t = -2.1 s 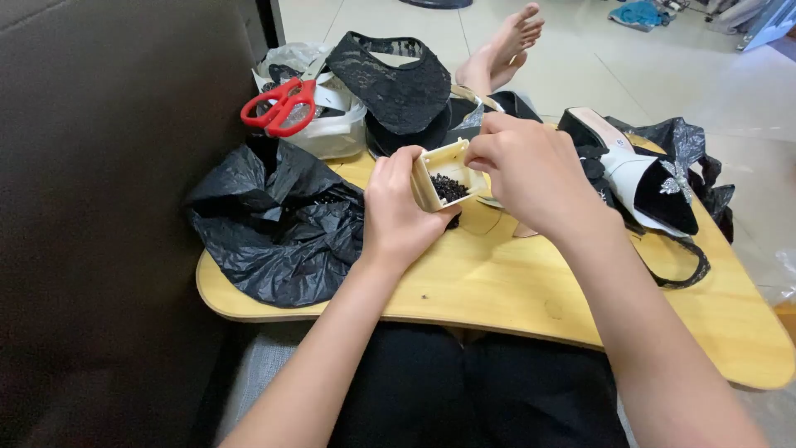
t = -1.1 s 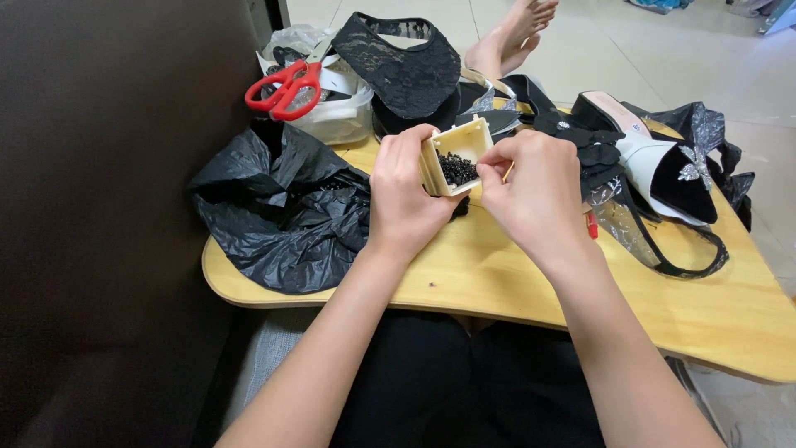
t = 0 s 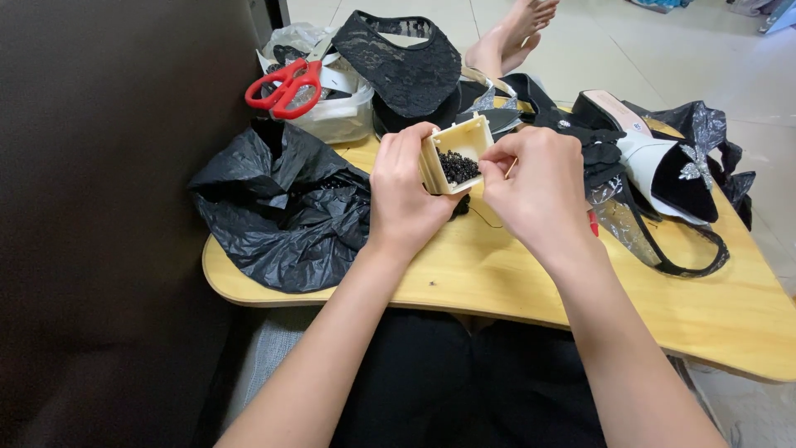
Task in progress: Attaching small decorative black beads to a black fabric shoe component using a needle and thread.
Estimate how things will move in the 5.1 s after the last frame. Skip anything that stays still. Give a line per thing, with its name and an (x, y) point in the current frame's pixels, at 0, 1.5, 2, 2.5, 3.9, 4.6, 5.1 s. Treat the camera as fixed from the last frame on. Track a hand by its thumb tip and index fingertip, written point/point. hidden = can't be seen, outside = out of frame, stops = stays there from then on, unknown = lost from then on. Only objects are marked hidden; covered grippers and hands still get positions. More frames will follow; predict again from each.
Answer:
cream square bead container: (458, 156) (453, 157) (456, 149) (458, 148) (458, 153) (457, 152) (443, 141)
sewing needle with black thread: (475, 163) hidden (478, 151) (512, 149) (463, 158) (461, 159) (514, 124)
left hand: (464, 181)/(435, 133) (461, 183)/(434, 134) (472, 174)/(433, 129) (470, 175)/(433, 129) (462, 174)/(436, 128) (467, 173)/(434, 128) (467, 163)/(414, 140)
right hand: (489, 166)/(481, 156) (485, 180)/(468, 166) (491, 146)/(478, 144) (528, 148)/(518, 134) (478, 165)/(469, 161) (479, 162)/(465, 156) (538, 129)/(526, 120)

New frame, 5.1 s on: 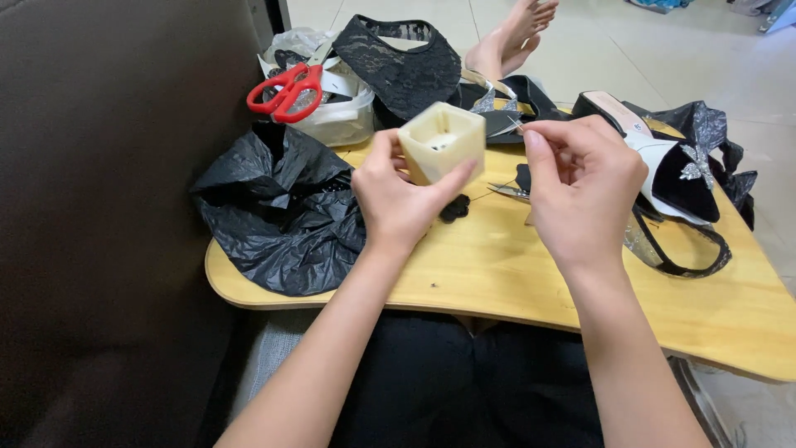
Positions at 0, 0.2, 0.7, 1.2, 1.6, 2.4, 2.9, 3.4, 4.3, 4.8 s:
cream square bead container: (443, 144) (455, 149) (460, 152) (460, 150) (461, 151) (457, 152) (457, 154) stops
sewing needle with black thread: (514, 127) (508, 130) (508, 132) (505, 138) (508, 143) (477, 156) (477, 161) (478, 164) (478, 165) (470, 158)
left hand: (468, 166)/(414, 143) (478, 174)/(423, 142) (475, 176)/(428, 141) (476, 174)/(426, 140) (476, 179)/(430, 138) (477, 180)/(431, 138) (477, 179)/(433, 140) (477, 181)/(436, 141) stops
right hand: (538, 132)/(525, 123) (533, 134)/(522, 123) (530, 135)/(520, 126) (528, 143)/(518, 134) (530, 148)/(520, 139) (499, 153)/(486, 148) (495, 165)/(487, 163) (498, 162)/(492, 158) (498, 171)/(486, 166) (500, 161)/(486, 156)

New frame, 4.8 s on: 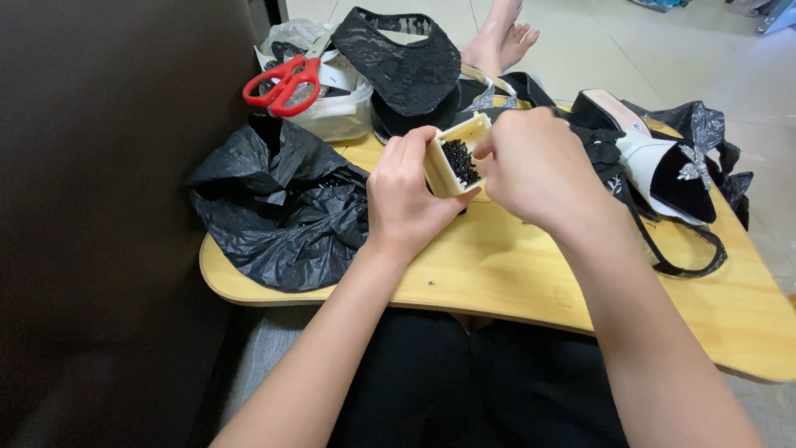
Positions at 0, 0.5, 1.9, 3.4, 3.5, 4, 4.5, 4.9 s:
cream square bead container: (458, 157) (458, 157) (403, 140) stops
sewing needle with black thread: (469, 154) (472, 162) (517, 136) (491, 162) (484, 163) (497, 156) (502, 165) (536, 174)
left hand: (471, 181)/(437, 139) (469, 187)/(436, 139) (426, 166)/(371, 132) (496, 150)/(502, 142) (483, 148)/(491, 143) (490, 149)/(499, 150) (504, 167)/(505, 179) (505, 167)/(508, 180)
right hand: (499, 159)/(485, 153) (493, 164)/(480, 163) (530, 134)/(505, 141) (490, 162)/(486, 167) (484, 166)/(480, 168) (503, 156)/(502, 154) (511, 161)/(507, 156) (575, 166)/(563, 169)

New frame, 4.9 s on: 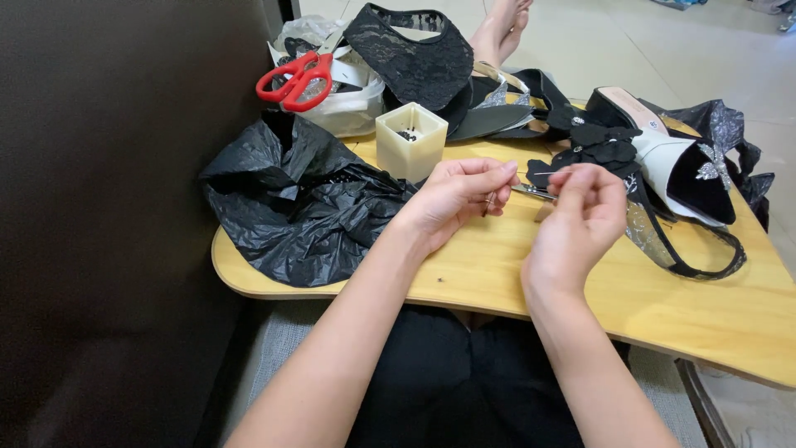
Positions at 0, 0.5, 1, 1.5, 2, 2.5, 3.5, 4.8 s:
sewing needle with black thread: (547, 173) (573, 177) (557, 176) (540, 176) (522, 175) (556, 177) hidden (511, 184)
left hand: (515, 166)/(518, 180) (529, 189)/(521, 197) (509, 193)/(514, 196) (506, 187)/(507, 183) (515, 175)/(493, 195) (527, 182)/(516, 192) (503, 172)/(505, 174) (509, 174)/(507, 184)
right hand: (587, 165)/(574, 169) (608, 178)/(603, 183) (522, 171)/(523, 158) (519, 173)/(510, 169) (535, 172)/(519, 204) (579, 159)/(563, 191) (519, 154)/(505, 155) (516, 198)/(507, 196)

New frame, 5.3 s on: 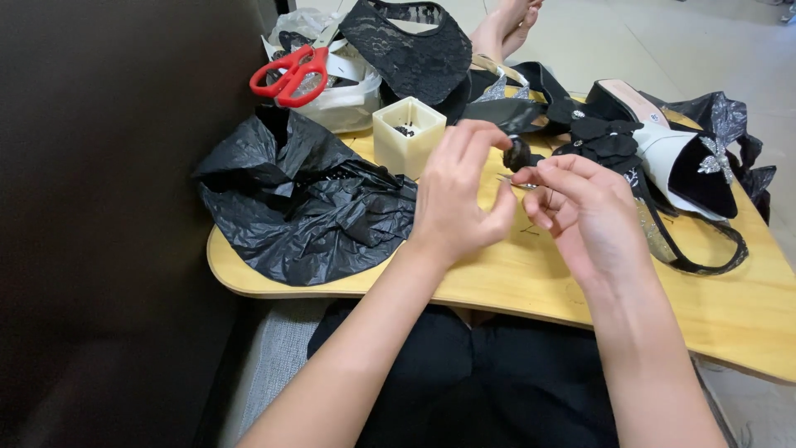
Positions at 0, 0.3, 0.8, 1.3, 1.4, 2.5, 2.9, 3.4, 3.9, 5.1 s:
sewing needle with black thread: (510, 182) (516, 171) (531, 171) (530, 170) (529, 171) (533, 173) (534, 175) (532, 173) (543, 178) (647, 151)
black fabric flower piece: (515, 153) (511, 167) (503, 187) (504, 192) (503, 191) (509, 192) (503, 196) (504, 198) (503, 198) (466, 172)
left hand: (508, 180)/(509, 150) (518, 183)/(530, 143) (529, 183)/(524, 174) (529, 181)/(528, 175) (528, 180)/(526, 175) (539, 197)/(536, 180) (534, 174)/(532, 173) (532, 172)/(530, 178) (526, 170)/(531, 176) (472, 142)/(477, 154)
right hand: (537, 165)/(538, 168) (533, 162)/(532, 163) (542, 164)/(542, 173) (545, 167)/(541, 174) (543, 169)/(541, 173) (542, 170)/(540, 174) (536, 178)/(536, 170) (537, 175)/(535, 168) (556, 165)/(548, 178) (648, 159)/(647, 155)

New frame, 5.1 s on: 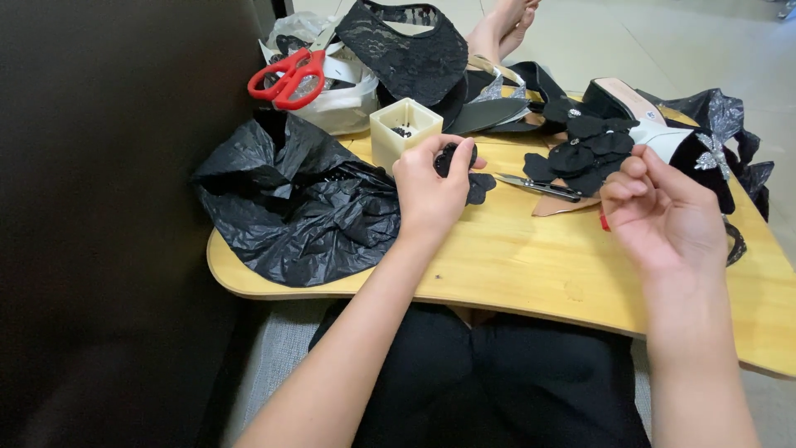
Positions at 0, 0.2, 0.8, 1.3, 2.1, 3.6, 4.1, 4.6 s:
sewing needle with black thread: (642, 147) (650, 143) (541, 148) (520, 154) (518, 158) stops
black fabric flower piece: (463, 171) (463, 170) (485, 176) (486, 174) (488, 176) stops
left hand: (468, 140)/(473, 152) (468, 140)/(474, 153) (501, 154)/(503, 155) (504, 155)/(507, 153) (507, 157)/(509, 158) (507, 161)/(509, 159) (510, 162)/(516, 155) (511, 166)/(509, 163)
right hand: (643, 155)/(642, 151) (652, 152)/(652, 145) (549, 138)/(542, 160) (529, 161)/(516, 171) (524, 164)/(513, 175) (524, 164)/(514, 172) (517, 171)/(506, 154) (523, 169)/(516, 160)

